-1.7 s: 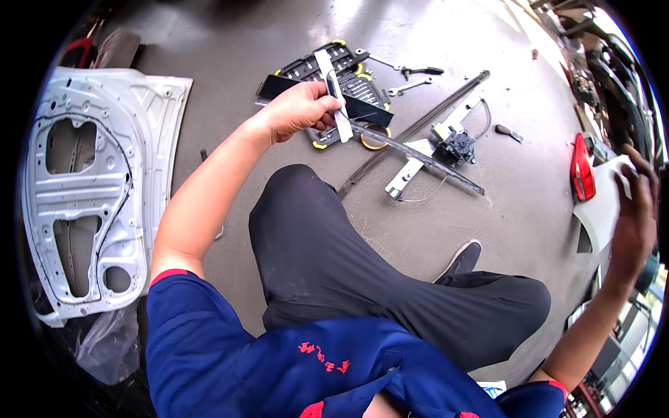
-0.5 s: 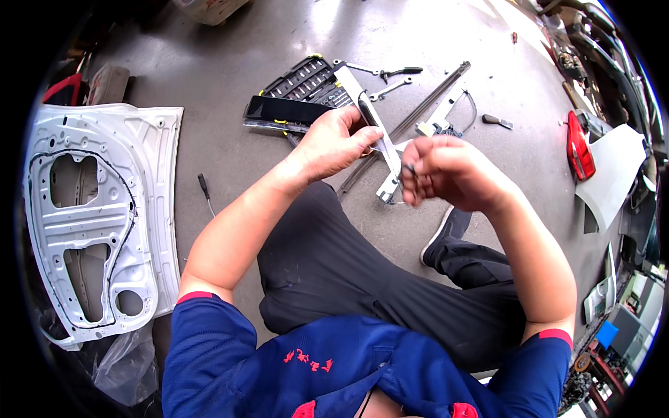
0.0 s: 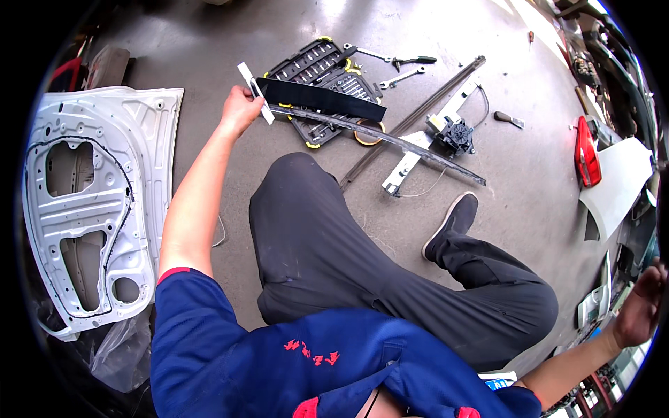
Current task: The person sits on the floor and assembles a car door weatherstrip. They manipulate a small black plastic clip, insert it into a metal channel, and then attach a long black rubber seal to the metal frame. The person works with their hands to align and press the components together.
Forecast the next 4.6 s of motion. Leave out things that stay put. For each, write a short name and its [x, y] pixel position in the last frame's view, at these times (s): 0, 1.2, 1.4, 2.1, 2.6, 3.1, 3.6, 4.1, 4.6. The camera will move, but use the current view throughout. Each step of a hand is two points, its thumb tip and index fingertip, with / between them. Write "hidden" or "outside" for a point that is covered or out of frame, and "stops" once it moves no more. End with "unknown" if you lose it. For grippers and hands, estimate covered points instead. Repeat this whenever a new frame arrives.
white backing strip with black sealant: [256, 92] [328, 61] [317, 58] [331, 74] [339, 77] [342, 69] stops
thin black sealant strand: hidden [572, 261] [572, 262] [570, 261] [570, 256] [550, 213] [529, 222] [506, 208] [497, 202]
left hand: [258, 97]/[247, 94] [335, 71]/[327, 72] [331, 71]/[324, 68] [331, 74]/[325, 70] [336, 64]/[326, 61] [499, 207]/[518, 188] [498, 214]/[506, 197] [494, 208]/[495, 203] [498, 218]/[497, 200]

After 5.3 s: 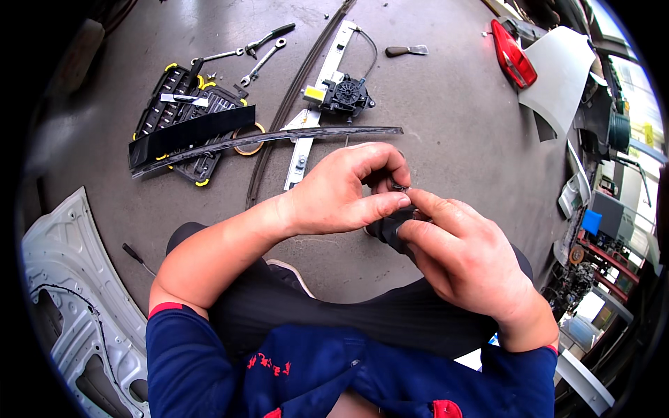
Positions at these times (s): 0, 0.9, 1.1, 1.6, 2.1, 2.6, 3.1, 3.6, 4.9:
thin black sealant strand: [399, 189] [472, 218] [459, 190] [415, 185] [456, 169] [400, 180] [399, 160] [406, 149] [413, 194]
left hand: [398, 201]/[400, 182] [371, 135]/[365, 145] [379, 141]/[378, 154] [378, 153]/[387, 174] [363, 129]/[405, 152] [385, 157]/[437, 174] [401, 156]/[430, 169] [384, 146]/[402, 150] [409, 189]/[410, 205]
right hand: [426, 250]/[414, 233] [485, 224]/[457, 222] [482, 195]/[444, 188] [475, 187]/[413, 167] [435, 211]/[443, 159] [403, 197]/[413, 164] [404, 197]/[411, 158] [415, 218]/[414, 146] [424, 202]/[430, 191]

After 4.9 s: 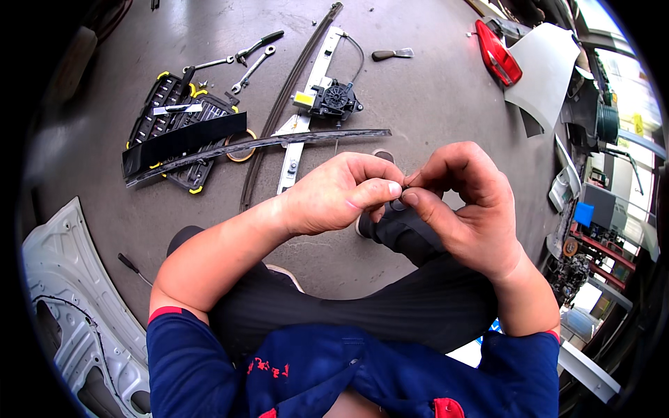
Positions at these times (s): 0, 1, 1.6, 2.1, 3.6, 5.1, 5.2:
thin black sealant strand: [403, 189] [402, 188] [401, 180] [400, 162] [366, 176] [362, 170] [363, 171]
left hand: [400, 185]/[401, 201] [400, 172]/[406, 197] [387, 153]/[398, 176] [388, 148]/[395, 172] [339, 163]/[351, 163] [348, 163]/[354, 163] [336, 149]/[350, 149]
right hand: [415, 196]/[420, 185] [410, 184]/[408, 166] [410, 194]/[411, 179] [415, 183]/[419, 135] [379, 179]/[374, 172] [381, 174]/[378, 165] [379, 175]/[375, 166]

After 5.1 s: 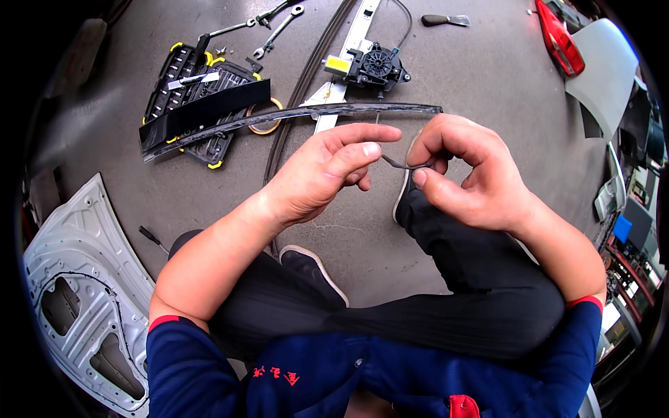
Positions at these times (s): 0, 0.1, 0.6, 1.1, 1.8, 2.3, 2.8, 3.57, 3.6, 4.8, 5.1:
thin black sealant strand: [400, 165] [401, 166] [399, 171] [392, 155] [401, 157] [386, 131] [405, 147] [410, 151] [409, 151] [403, 151] [403, 145]
left hand: [383, 152]/[392, 151] [367, 134]/[388, 132] [392, 174]/[387, 170] [389, 154]/[384, 163] [379, 158]/[387, 125] [382, 140]/[378, 147] [385, 156]/[386, 154] [397, 158]/[395, 148] [397, 158]/[393, 149] [400, 159]/[387, 158] [399, 157]/[386, 154]
right hand: [425, 173]/[422, 161] [423, 174]/[419, 162] [406, 179]/[398, 167] [414, 178]/[402, 127] [422, 166]/[421, 156] [419, 182]/[401, 143] [422, 141]/[414, 146] [420, 146]/[416, 154] [422, 145]/[417, 153] [410, 155]/[407, 145] [427, 127]/[418, 113]

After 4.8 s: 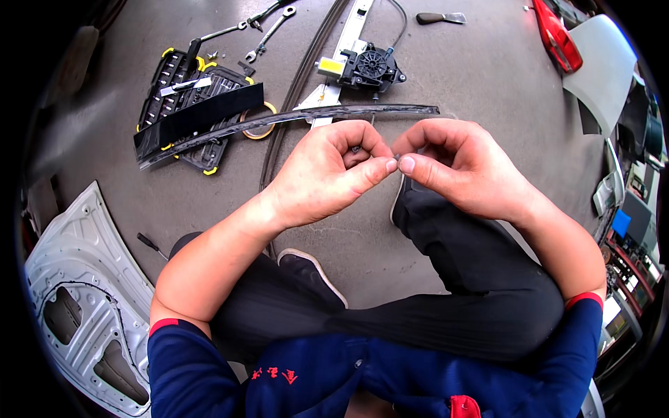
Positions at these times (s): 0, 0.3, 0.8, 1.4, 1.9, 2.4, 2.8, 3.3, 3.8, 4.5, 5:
thin black sealant strand: [397, 159] [397, 152] [380, 151] [385, 155] [390, 155] [395, 188] [409, 171] [397, 172] [394, 170] [388, 174] [392, 169]
left hand: [394, 167]/[382, 165] [393, 165]/[380, 161] [379, 136]/[379, 146] [372, 137]/[373, 140] [387, 167]/[379, 163] [373, 138]/[387, 154] [391, 185]/[386, 188] [396, 184]/[382, 189] [378, 158]/[386, 158] [389, 183]/[373, 190] [375, 161]/[376, 168]
right hand: [404, 164]/[401, 152] [421, 135]/[413, 118] [394, 166]/[390, 160] [395, 168]/[391, 167] [410, 168]/[391, 131] [422, 188]/[416, 173] [426, 173]/[423, 160] [404, 180]/[393, 164] [410, 172]/[404, 169] [395, 188]/[380, 152] [405, 181]/[411, 174]

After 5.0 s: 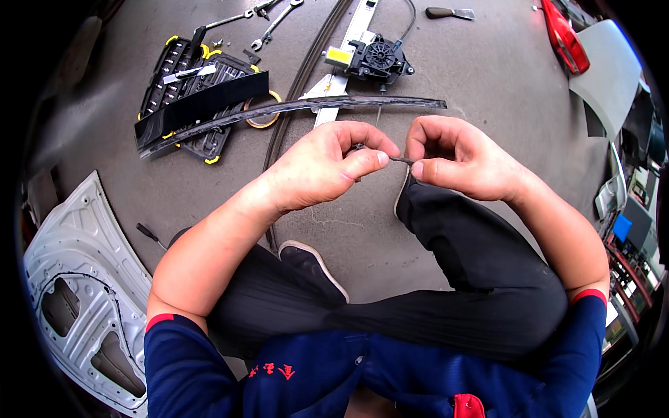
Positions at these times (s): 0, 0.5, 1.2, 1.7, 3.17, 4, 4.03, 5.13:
thin black sealant strand: [401, 160] [400, 159] [394, 160] [407, 146] [402, 161] [390, 140] stops
left hand: [384, 151]/[384, 158] [383, 164]/[381, 163] [383, 165]/[379, 166] [379, 140]/[392, 136] [383, 162]/[385, 150] [368, 133]/[368, 126] [368, 135]/[368, 124] [352, 117]/[376, 114]
right hand: [414, 172]/[421, 165] [416, 168]/[401, 154] [403, 163]/[405, 169] [425, 158]/[425, 159] [404, 172]/[396, 166] [421, 155]/[414, 149] [421, 154]/[414, 148] [420, 160]/[410, 147]

